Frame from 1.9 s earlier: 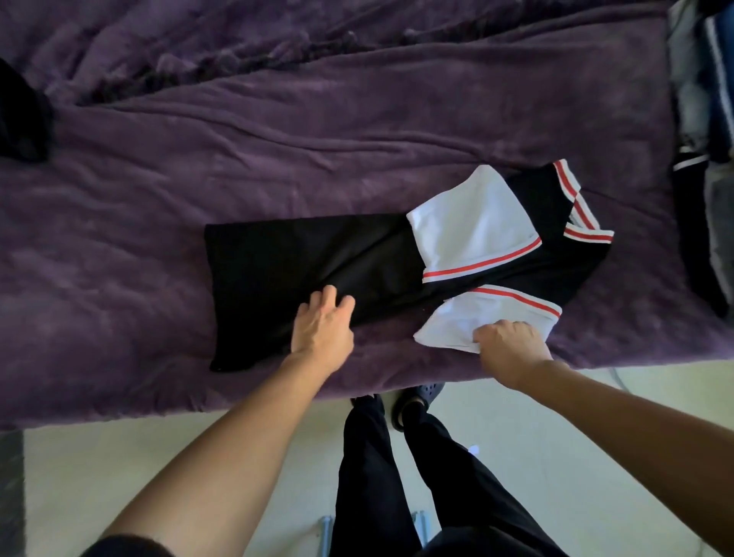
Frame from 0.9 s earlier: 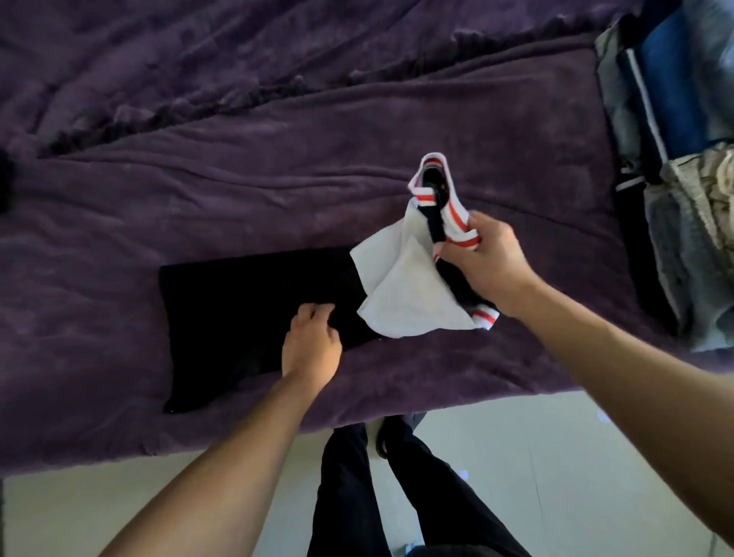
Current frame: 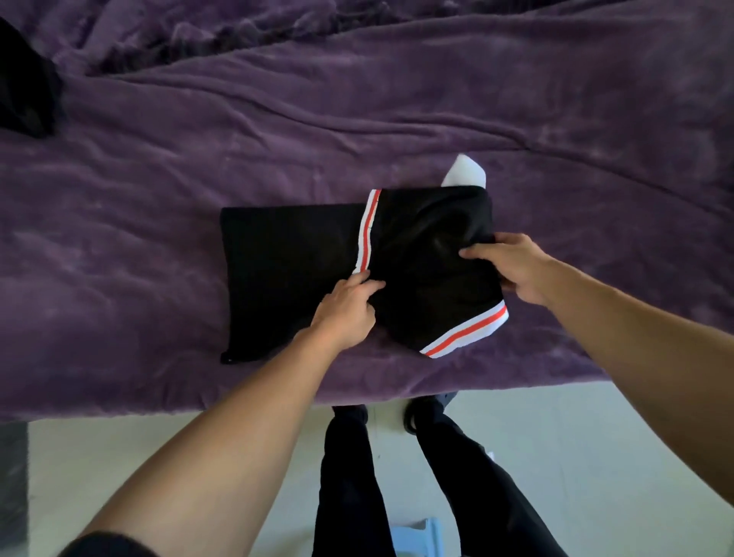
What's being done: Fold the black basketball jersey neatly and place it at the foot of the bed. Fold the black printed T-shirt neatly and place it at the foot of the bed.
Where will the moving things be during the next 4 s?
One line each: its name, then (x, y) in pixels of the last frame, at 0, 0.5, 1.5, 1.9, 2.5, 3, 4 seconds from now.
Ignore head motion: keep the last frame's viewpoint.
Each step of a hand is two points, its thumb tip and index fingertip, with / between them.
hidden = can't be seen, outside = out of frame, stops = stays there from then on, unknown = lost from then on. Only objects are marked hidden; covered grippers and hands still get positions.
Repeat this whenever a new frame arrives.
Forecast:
black basketball jersey with red-white trim: (373, 264) (204, 260) (357, 268) outside outside outside outside
left hand: (363, 302)/(381, 279) (155, 333)/(170, 319) (339, 223)/(322, 207) outside outside outside outside
right hand: (459, 253)/(465, 244) (211, 288)/(244, 255) (429, 291)/(451, 239) outside outside outside outside

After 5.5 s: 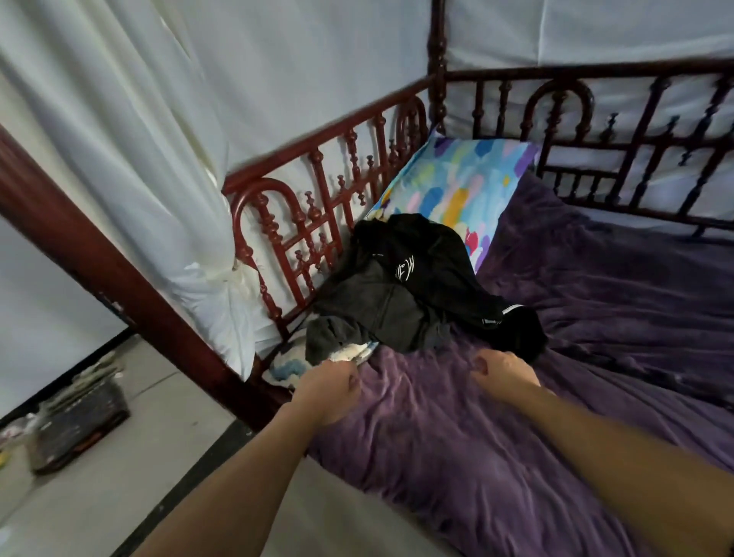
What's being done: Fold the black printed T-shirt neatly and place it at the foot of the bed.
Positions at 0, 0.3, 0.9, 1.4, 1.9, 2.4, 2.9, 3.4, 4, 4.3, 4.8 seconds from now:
black printed T-shirt: (436, 270) (436, 270) (426, 268) (424, 258) (471, 273) (479, 255) (466, 245) (460, 224) (413, 187) (403, 222) (423, 250)
left hand: (359, 378)/(355, 376) (354, 334)/(352, 336) (363, 304)/(363, 307) (405, 262)/(414, 245) (432, 171)/(432, 166) (420, 66)/(417, 94) (454, 204)/(464, 200) (450, 86)/(463, 87) (389, 33)/(395, 24) (358, 136)/(366, 132) (442, 208)/(448, 210)
right hand: (473, 371)/(477, 368) (445, 347)/(448, 344) (428, 296)/(434, 285) (455, 251)/(453, 257) (526, 219)/(521, 224) (546, 271)/(560, 269) (480, 109)/(474, 116) (536, 269)/(535, 265) (435, 231)/(433, 229) (484, 175)/(477, 167) (473, 150)/(474, 148)

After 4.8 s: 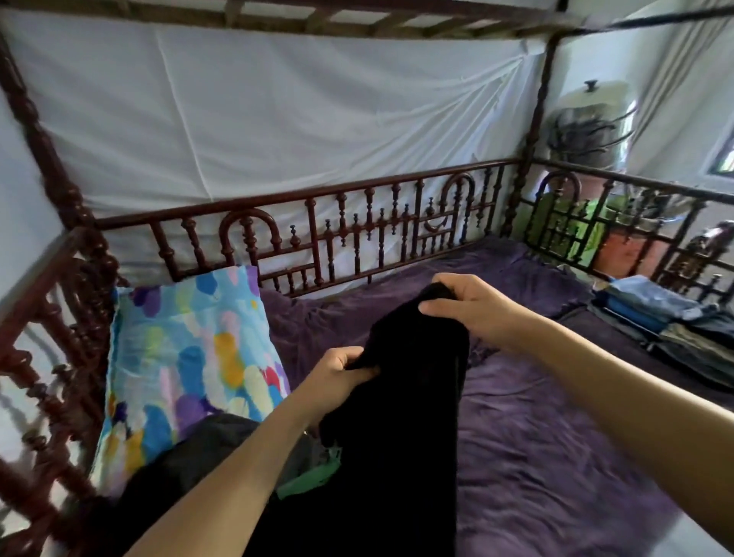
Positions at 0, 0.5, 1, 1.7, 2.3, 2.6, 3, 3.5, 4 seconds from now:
black printed T-shirt: (396, 431) (412, 441) (455, 369) (548, 369) (619, 360) (617, 375) (593, 376) (587, 393) (615, 368)
left hand: (378, 374)/(381, 372) (381, 330)/(376, 313) (329, 200)/(333, 198) (478, 251)/(477, 249) (581, 280)/(580, 280) (593, 304)/(585, 302) (598, 407)/(600, 411) (636, 530)/(616, 518) (595, 373)/(594, 373)
right hand: (418, 309)/(430, 308) (519, 395)/(540, 390) (600, 311)/(604, 298) (645, 332)/(675, 344) (687, 346)/(700, 354) (680, 367)/(683, 372) (661, 405)/(655, 408) (678, 476)/(665, 470) (701, 420)/(721, 432)

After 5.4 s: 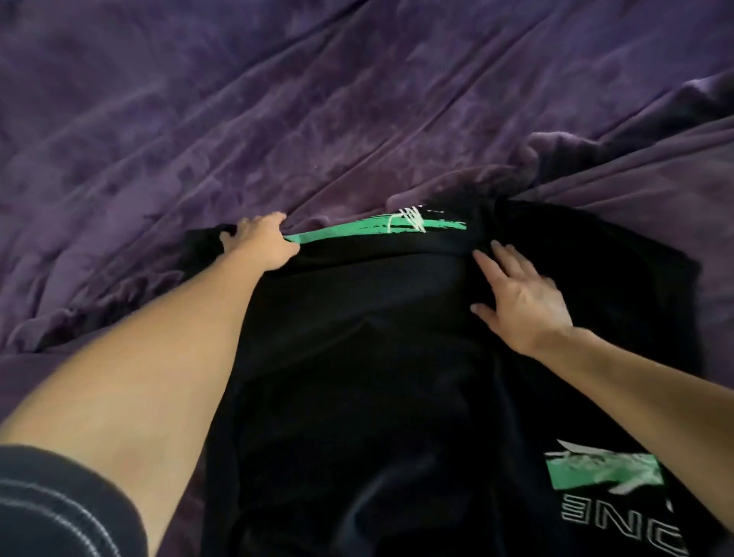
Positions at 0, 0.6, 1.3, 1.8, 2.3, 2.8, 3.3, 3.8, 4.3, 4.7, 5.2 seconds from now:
black printed T-shirt: (424, 379) (421, 428) (440, 456) (458, 446) (452, 457) outside outside (450, 549) outside outside outside
left hand: (298, 241)/(282, 220) (301, 111)/(269, 132) (458, 544)/(470, 512) (330, 344)/(337, 290) (222, 329)/(213, 312) outside outside/(271, 521) outside/(505, 529) (392, 534)/(403, 522) outside (215, 526)/(185, 503)
right hand: (475, 303)/(481, 250) (555, 208)/(539, 241) (588, 410)/(582, 420) (601, 271)/(629, 196) (730, 215)/(714, 169) outside outside/(584, 550) (653, 515)/(685, 494) outside outside/(225, 515) (376, 522)/(400, 468)

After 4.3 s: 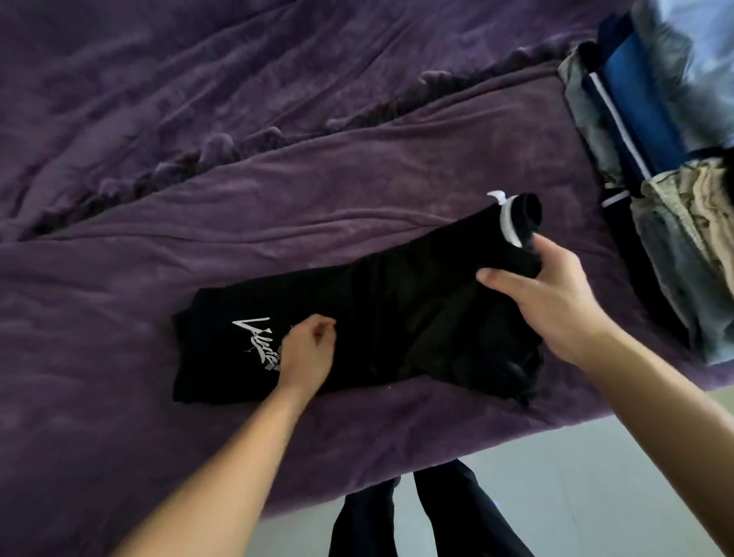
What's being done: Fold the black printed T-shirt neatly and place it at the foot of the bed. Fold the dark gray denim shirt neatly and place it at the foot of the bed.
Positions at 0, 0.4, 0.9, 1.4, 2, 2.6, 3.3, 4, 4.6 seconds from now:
black printed T-shirt: (367, 322) (183, 361) (187, 362) (238, 352) outside outside outside outside hidden
left hand: (330, 329)/(338, 325) (134, 424)/(151, 422) (189, 335)/(161, 337) (213, 308)/(204, 304) (533, 171)/(498, 174) outside outside outside outside
right hand: (477, 276)/(485, 251) (195, 331)/(202, 292) (317, 308)/(333, 271) (322, 320)/(351, 275) outside outside outside (434, 549)/(427, 508) outside

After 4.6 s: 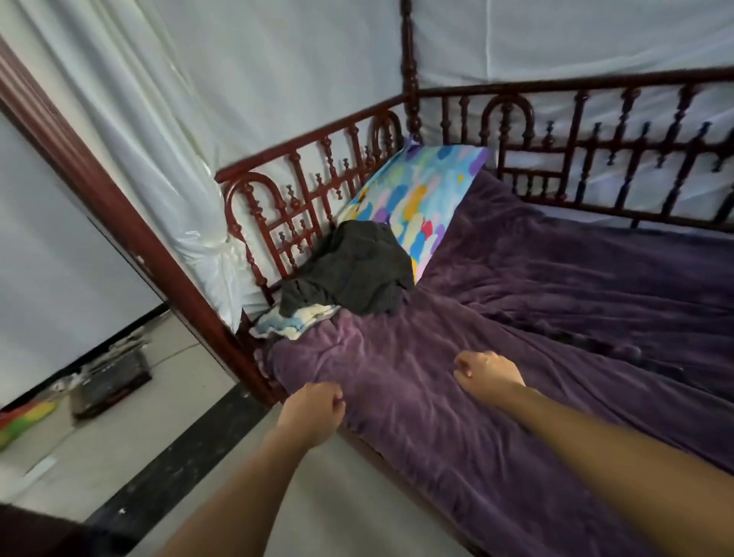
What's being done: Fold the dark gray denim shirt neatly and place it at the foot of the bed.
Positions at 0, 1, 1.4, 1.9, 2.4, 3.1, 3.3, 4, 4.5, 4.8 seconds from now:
dark gray denim shirt: (356, 272) (356, 272) (356, 272) (349, 266) (339, 244) (354, 256) (366, 259) (420, 285) (399, 237) (394, 250)
left hand: (343, 397)/(341, 395) (258, 284)/(259, 288) (293, 298)/(294, 291) (286, 224)/(290, 222) (247, 152)/(247, 153) (285, 79)/(273, 97) (281, 39)/(276, 61) (322, 163)/(328, 167) (300, 86)/(309, 97) (286, 164)/(294, 166)
right hand: (455, 369)/(455, 363) (327, 280)/(332, 281) (318, 292)/(324, 275) (327, 250)/(327, 249) (301, 145)/(294, 154) (308, 291)/(327, 278) (342, 299)/(361, 312) (375, 175)/(379, 174) (388, 242)/(388, 231) (377, 105)/(374, 124)

